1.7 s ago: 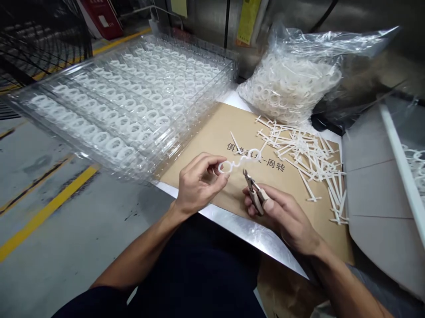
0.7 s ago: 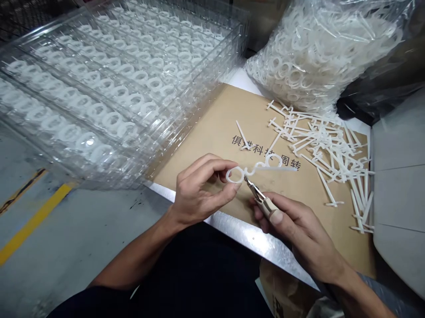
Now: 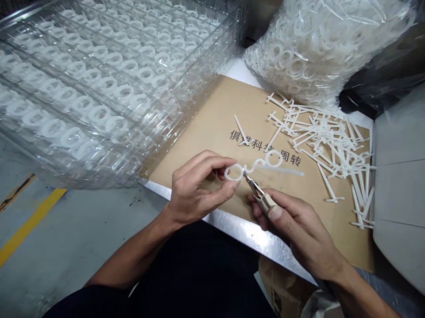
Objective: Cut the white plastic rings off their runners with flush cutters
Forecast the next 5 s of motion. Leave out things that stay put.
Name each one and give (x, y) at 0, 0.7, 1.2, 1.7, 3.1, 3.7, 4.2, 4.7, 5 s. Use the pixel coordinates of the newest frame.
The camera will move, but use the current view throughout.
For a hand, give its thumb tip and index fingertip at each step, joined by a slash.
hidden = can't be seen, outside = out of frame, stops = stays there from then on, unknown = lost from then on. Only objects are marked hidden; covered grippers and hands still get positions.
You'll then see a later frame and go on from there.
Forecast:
flush cutters: (263, 198) (262, 197) (263, 196) (262, 196) (258, 210) (244, 215) (239, 217) (240, 221) (261, 212)
white plastic ring: (274, 158) (275, 162) (275, 163) (276, 163) hidden (280, 167) (261, 164) (255, 166) (250, 158)
white plastic runner: (266, 166) (267, 169) (267, 169) (267, 168) hidden (300, 170) (284, 164) (277, 162) (272, 154)
left hand: (236, 177)/(238, 165) (236, 179)/(240, 167) (237, 179)/(242, 167) (238, 179)/(242, 168) (410, 31)/outside (284, 164)/(282, 167) (266, 169)/(261, 169) (255, 172)/(255, 162) (246, 165)/(251, 155)
right hand: (267, 205)/(249, 205) (266, 205)/(249, 205) (265, 205)/(249, 201) (265, 206)/(251, 210) (254, 214)/(270, 227) (242, 228)/(250, 227) (238, 235)/(238, 220) (241, 241)/(236, 221) (262, 229)/(253, 224)

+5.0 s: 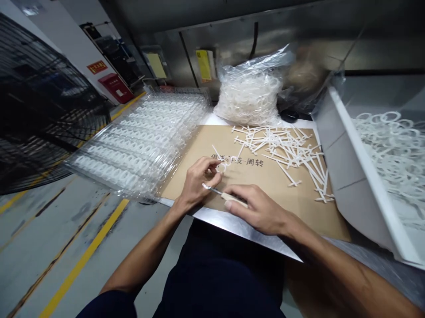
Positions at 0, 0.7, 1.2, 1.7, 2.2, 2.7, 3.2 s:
flush cutters: (224, 195) (232, 185) (233, 186) (233, 186) (233, 186) (232, 187) (234, 184)
white plastic ring: (221, 168) (210, 174) (211, 175) stops
white plastic runner: (230, 161) (221, 162) (225, 166) (226, 167) (227, 168) (227, 169) (238, 166)
left hand: (220, 173)/(221, 166) (210, 177)/(209, 170) (213, 180)/(211, 170) stops
right hand: (223, 203)/(224, 206) (231, 189)/(233, 201) (231, 188)/(231, 199) (231, 189)/(230, 198) (230, 188)/(231, 199) (230, 189)/(233, 204) (232, 187)/(234, 201)

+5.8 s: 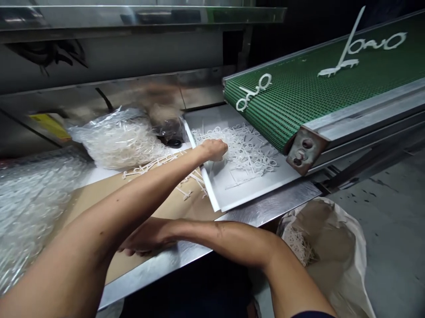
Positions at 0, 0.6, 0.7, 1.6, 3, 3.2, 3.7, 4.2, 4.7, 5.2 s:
flush cutters: hidden hidden hidden (139, 197) (108, 248) (108, 247) (112, 248) (114, 246) stops
white plastic ring: hidden (214, 157) (200, 151) (95, 246) (72, 252) (73, 252) (75, 251) (78, 250) stops
white plastic ring: hidden (226, 157) (215, 153) (121, 237) (97, 220) (98, 221) (97, 221) (99, 221) stops
white plastic runner: hidden (219, 147) (206, 144) (109, 236) (92, 230) (93, 230) (94, 229) (97, 229) stops
left hand: (219, 160)/(222, 157) (224, 135)/(217, 137) (209, 126)/(202, 129) (105, 247)/(110, 235) (81, 254)/(65, 250) (81, 254)/(67, 249) (84, 253)/(70, 249) (87, 253)/(73, 248) stops

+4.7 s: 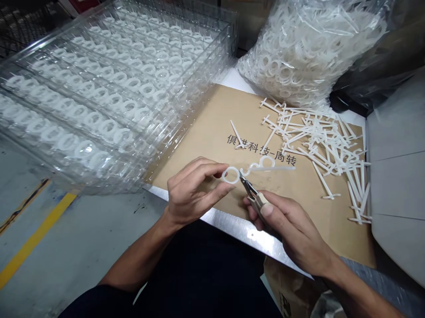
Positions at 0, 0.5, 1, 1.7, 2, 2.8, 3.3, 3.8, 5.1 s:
flush cutters: (256, 197) (255, 197) (256, 196) (267, 177) (290, 180) (280, 177) (280, 180) (288, 177) (232, 213)
white plastic ring: (230, 175) (230, 175) (230, 176) (234, 178) (245, 191) (247, 194) (246, 192) (238, 174) hidden
white plastic ring: (267, 163) (267, 163) (267, 164) hidden hidden hidden hidden hidden (287, 146)
white plastic runner: (259, 168) (259, 168) (259, 169) hidden hidden hidden hidden hidden (302, 151)
left hand: (233, 183)/(229, 170) (234, 184)/(230, 170) (234, 183)/(231, 171) (238, 187)/(235, 175) (245, 201)/(248, 190) (248, 203)/(252, 192) (245, 199)/(251, 189) (235, 177)/(237, 167) (287, 150)/(290, 149)
right hand: (259, 201)/(246, 214) (258, 201)/(246, 212) (257, 199)/(248, 216) (270, 186)/(251, 187) (259, 187)/(264, 182) (256, 185)/(256, 188) (253, 190)/(255, 192) (268, 186)/(265, 181) (241, 217)/(236, 209)

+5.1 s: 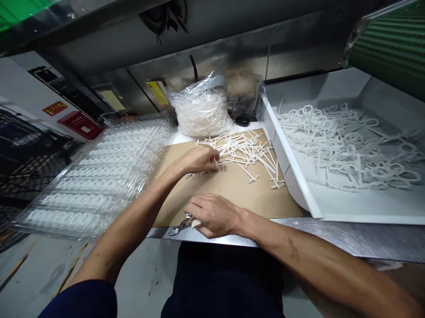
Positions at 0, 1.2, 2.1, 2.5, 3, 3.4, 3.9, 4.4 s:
flush cutters: (189, 223) (191, 232) (200, 191) (198, 182) (199, 192) (200, 193) (194, 199) (193, 199)
white plastic ring: (214, 163) (193, 187) (189, 187) (189, 188) (181, 189) (174, 190) (168, 195) (170, 197)
white plastic runner: (224, 161) (204, 180) (197, 177) (196, 177) (191, 180) (181, 180) stops
left hand: (214, 165)/(218, 163) (194, 187)/(198, 183) (190, 191)/(191, 190) (188, 190)/(188, 186) (179, 193)/(179, 189) (172, 190)/(172, 190) (163, 195)/(165, 195) (165, 196)/(168, 196)
right hand: (196, 223)/(191, 218) (197, 232)/(189, 227) (198, 197)/(193, 190) (197, 189)/(193, 182) (196, 194)/(202, 204) (196, 194)/(204, 206) (190, 200)/(198, 215) (189, 200)/(198, 216)

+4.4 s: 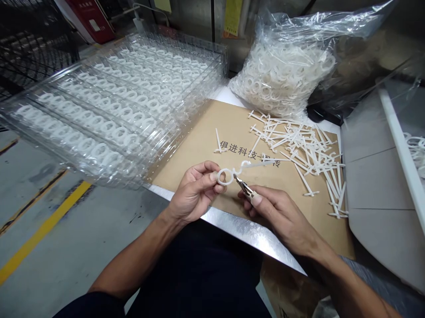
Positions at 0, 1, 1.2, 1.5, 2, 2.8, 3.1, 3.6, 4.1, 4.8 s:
white plastic runner: (251, 164) (249, 173) (250, 174) (250, 174) (250, 174) (250, 174) (251, 175) (250, 174) hidden hidden
left hand: (222, 175)/(218, 173) (225, 188)/(225, 171) stops
right hand: (248, 192)/(244, 211) (245, 192)/(254, 214) (245, 194)/(254, 216) (245, 194)/(253, 216) (245, 194)/(251, 215) (246, 194)/(252, 217) (246, 194)/(254, 218) (246, 194)/(245, 217) (251, 184)/(241, 204) (250, 185)/(239, 204)

